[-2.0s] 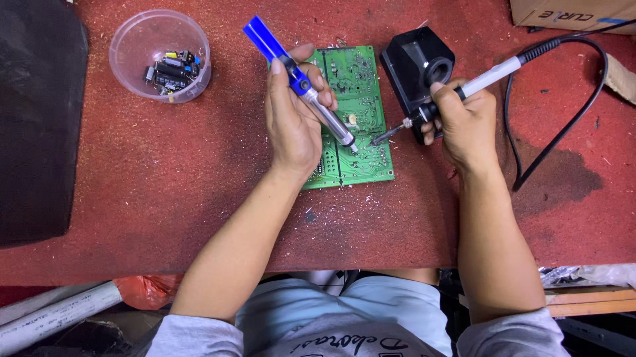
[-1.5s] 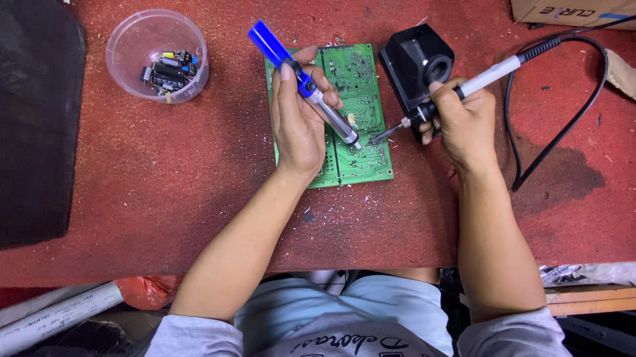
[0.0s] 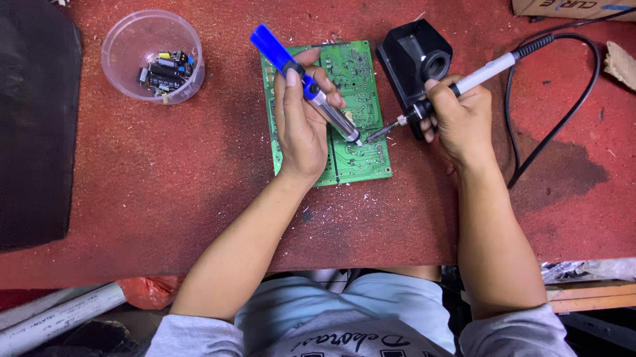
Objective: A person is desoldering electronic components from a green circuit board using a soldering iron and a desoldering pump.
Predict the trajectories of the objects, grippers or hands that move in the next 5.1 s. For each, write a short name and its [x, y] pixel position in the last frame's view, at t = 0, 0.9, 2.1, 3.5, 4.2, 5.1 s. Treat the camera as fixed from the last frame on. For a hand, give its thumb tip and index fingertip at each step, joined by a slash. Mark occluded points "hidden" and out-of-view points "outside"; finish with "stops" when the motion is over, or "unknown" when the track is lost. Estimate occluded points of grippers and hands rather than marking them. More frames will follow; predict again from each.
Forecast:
blue and silver desoldering pump: [310, 89] [402, 110] [306, 88] [310, 89] [312, 88] [301, 104]
white and black soldering iron: [458, 88] [506, 85] [449, 194] [450, 198] [447, 200] [451, 195]
left hand: [290, 77]/[313, 59] [409, 126]/[409, 82] [306, 70]/[301, 41] [313, 73]/[307, 42] [310, 74]/[306, 42] [286, 64]/[293, 28]
right hand: [430, 82]/[434, 101] [478, 72]/[476, 92] [414, 173]/[422, 184] [423, 185]/[424, 174] [420, 187]/[419, 179] [422, 183]/[423, 172]

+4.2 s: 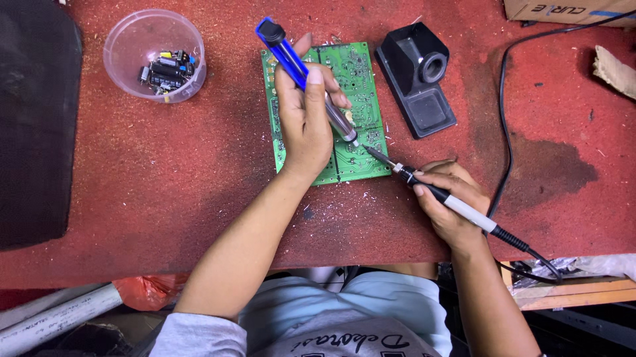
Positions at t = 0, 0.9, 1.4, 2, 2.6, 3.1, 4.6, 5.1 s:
blue and silver desoldering pump: [313, 86] [303, 103] [305, 89] [323, 90] [313, 83] [302, 163] [252, 100] [248, 98]
white and black soldering iron: [444, 197] [447, 192] [447, 192] [468, 190] [486, 186] [468, 182] [418, 102] [416, 99]
green circuit board: [326, 113] [326, 113] [326, 113] [326, 113] [326, 113] [332, 100] [304, 93] [303, 91]
left hand: [312, 73]/[307, 42] [289, 63]/[296, 28] [279, 66]/[291, 36] [344, 86]/[334, 59] [351, 91]/[342, 54] [330, 174]/[333, 166] [303, 109]/[302, 109] [293, 103]/[294, 102]
right hand: [418, 185]/[417, 177] [420, 181]/[421, 170] [418, 184]/[419, 170] [440, 176]/[442, 166] [462, 175]/[467, 160] [438, 164]/[456, 150] [362, 109]/[407, 61] [358, 108]/[396, 66]

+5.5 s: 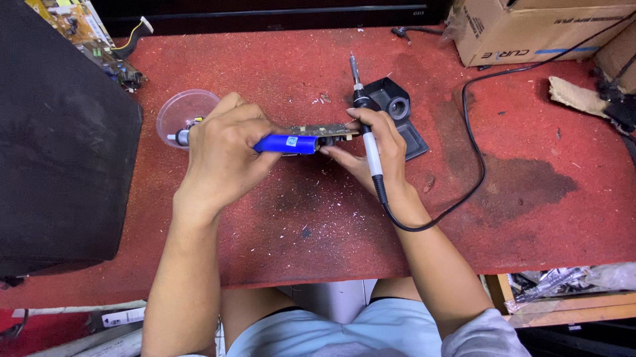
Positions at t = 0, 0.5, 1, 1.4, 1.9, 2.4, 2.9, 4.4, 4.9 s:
blue and silver desoldering pump: [243, 141] [242, 141] [273, 211] [276, 223] [278, 224] [306, 236] stops
white and black soldering iron: [368, 133] [363, 135] [375, 169] [377, 174] [376, 176] [399, 187] [454, 203] [400, 243] [391, 250]
green circuit board: [288, 134] [287, 133] [315, 160] [315, 165] [315, 165] [327, 171] [321, 164] stops
left hand: [278, 144]/[277, 141] [276, 143]/[276, 141] [310, 205]/[311, 200] [311, 212]/[314, 205] [313, 212]/[314, 206] [336, 223]/[336, 221] [331, 215]/[331, 215] stops
right hand: [324, 145]/[350, 112] [329, 146]/[347, 118] [345, 189]/[356, 154] [354, 185]/[359, 165] [353, 183]/[358, 165] [387, 215]/[383, 173] [456, 202]/[434, 180] [377, 227]/[383, 223] [369, 232]/[372, 227]

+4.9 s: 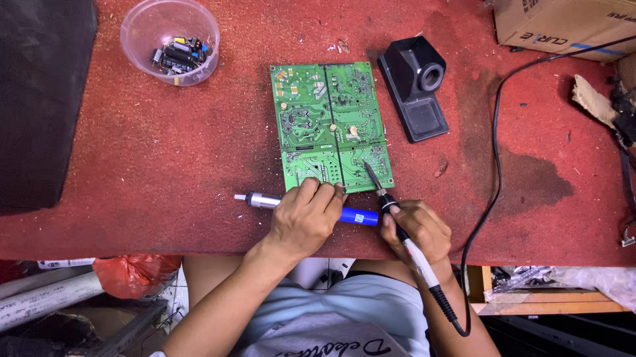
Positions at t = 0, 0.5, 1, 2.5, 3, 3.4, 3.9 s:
blue and silver desoldering pump: [307, 207] [305, 207] [306, 208] [266, 100] [263, 99] stops
white and black soldering iron: [406, 239] [407, 237] [407, 236] [411, 236] [429, 225] [457, 157] [459, 131]
left hand: [340, 188]/[337, 193] [338, 188]/[337, 193] [341, 189]/[338, 192] [261, 69]/[295, 85] [255, 65]/[291, 82] [254, 64]/[289, 82] [250, 61]/[289, 80]
right hand: [383, 215]/[389, 211] [384, 213]/[390, 209] [383, 211]/[389, 207] [391, 215]/[400, 212] [408, 198]/[416, 201] [430, 140]/[435, 156] [447, 115]/[442, 139]

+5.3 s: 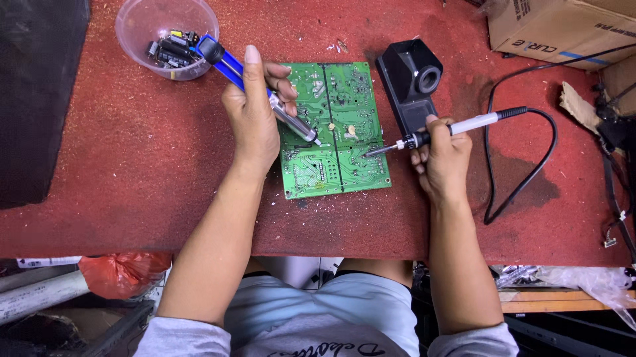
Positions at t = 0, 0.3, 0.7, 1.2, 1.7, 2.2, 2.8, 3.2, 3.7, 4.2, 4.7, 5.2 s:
white and black soldering iron: [447, 131] [447, 130] [452, 132] [457, 131] [456, 132] [456, 133] [458, 133] [463, 140] stops
left hand: [249, 54]/[286, 75] [249, 55]/[286, 76] [247, 54]/[285, 75] [247, 54]/[283, 75] [247, 54]/[283, 75] [248, 53]/[283, 75] [251, 56]/[286, 75] [250, 55]/[286, 75] [234, 67]/[267, 76] stops
right hand: [432, 117]/[437, 136] [433, 117]/[437, 135] [437, 117]/[441, 135] [441, 119]/[444, 134] stops

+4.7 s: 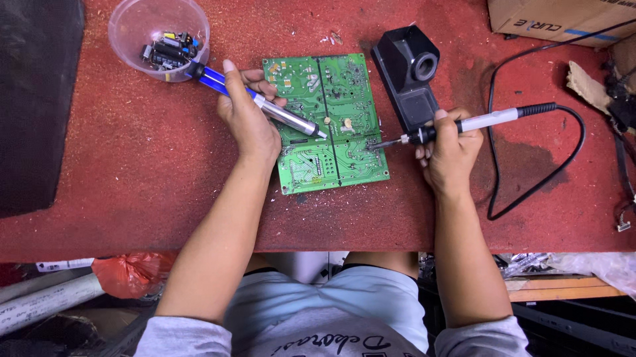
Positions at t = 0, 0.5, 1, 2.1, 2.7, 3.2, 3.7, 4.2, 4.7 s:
white and black soldering iron: [460, 126] [460, 125] [458, 124] [449, 182] stops
right hand: [441, 111]/[439, 129] [441, 111]/[438, 129] [439, 111]/[440, 131] [433, 161]/[433, 171] [434, 163]/[435, 174] [436, 163]/[436, 174] [434, 162]/[435, 173] [432, 162]/[432, 173] [434, 160]/[427, 168]

